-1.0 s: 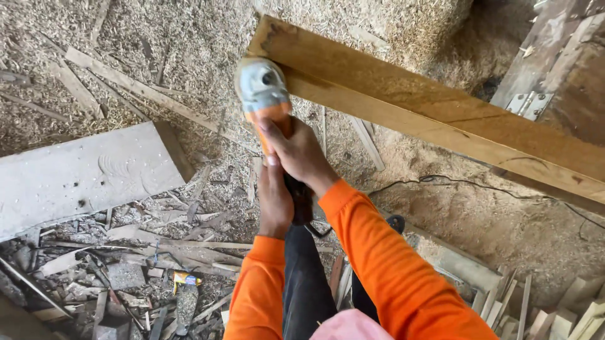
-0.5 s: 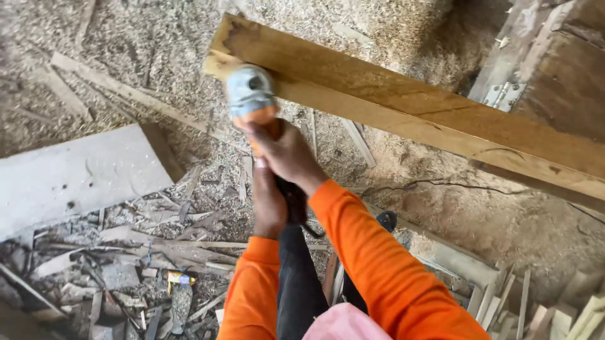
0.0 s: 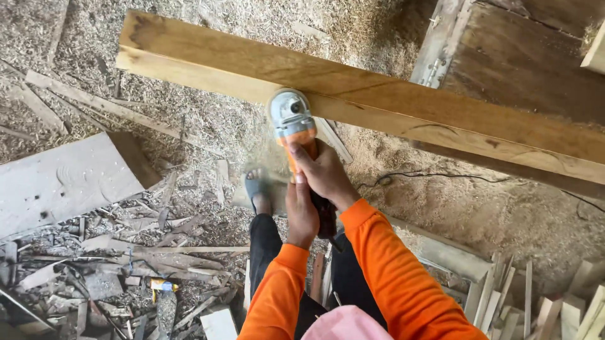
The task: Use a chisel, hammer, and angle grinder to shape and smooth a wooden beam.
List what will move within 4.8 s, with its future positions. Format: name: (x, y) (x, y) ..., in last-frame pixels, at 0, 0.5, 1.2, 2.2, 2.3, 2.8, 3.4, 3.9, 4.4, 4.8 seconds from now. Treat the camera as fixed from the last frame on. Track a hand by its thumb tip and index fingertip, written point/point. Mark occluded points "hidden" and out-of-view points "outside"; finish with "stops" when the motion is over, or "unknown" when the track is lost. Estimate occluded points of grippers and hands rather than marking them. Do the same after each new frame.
orange and silver angle grinder: (301, 151) (427, 184) (385, 177) (174, 117) (179, 109) (256, 140) (389, 176) (491, 205) (330, 163) (161, 114)
left hand: (295, 177)/(311, 172) (422, 205)/(425, 197) (383, 204)/(378, 198) (163, 141)/(180, 137) (174, 139)/(192, 142) (251, 166)/(263, 159) (384, 199)/(385, 192) (483, 228)/(465, 214) (328, 191)/(325, 181) (171, 148)/(197, 145)
right hand: (293, 148)/(292, 153) (428, 180)/(415, 180) (387, 176)/(377, 177) (169, 108)/(178, 111) (173, 104)/(194, 126) (248, 133)/(253, 139) (391, 173)/(379, 177) (507, 204)/(473, 204) (331, 159)/(322, 170) (145, 116)/(162, 125)

